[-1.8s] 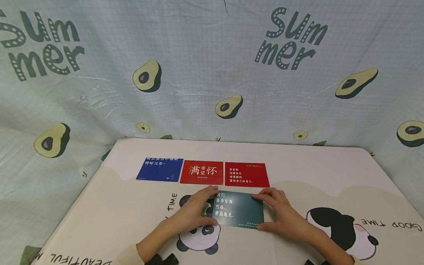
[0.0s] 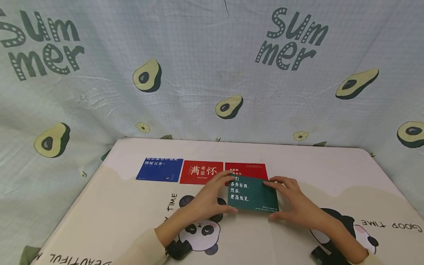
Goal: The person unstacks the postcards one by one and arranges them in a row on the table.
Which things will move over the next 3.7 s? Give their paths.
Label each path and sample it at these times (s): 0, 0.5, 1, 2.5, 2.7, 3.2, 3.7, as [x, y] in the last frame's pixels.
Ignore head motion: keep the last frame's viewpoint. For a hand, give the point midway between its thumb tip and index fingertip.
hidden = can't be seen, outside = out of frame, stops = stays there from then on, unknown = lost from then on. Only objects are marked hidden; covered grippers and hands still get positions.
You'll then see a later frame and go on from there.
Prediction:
dark green postcard: [253, 194] [268, 186] [282, 181] [292, 177] stops
left hand: [234, 194] [247, 187] [258, 183] [271, 177] [271, 177] unknown
right hand: [263, 200] [280, 192] [293, 187] [302, 181] [301, 182] [301, 182] [304, 176]

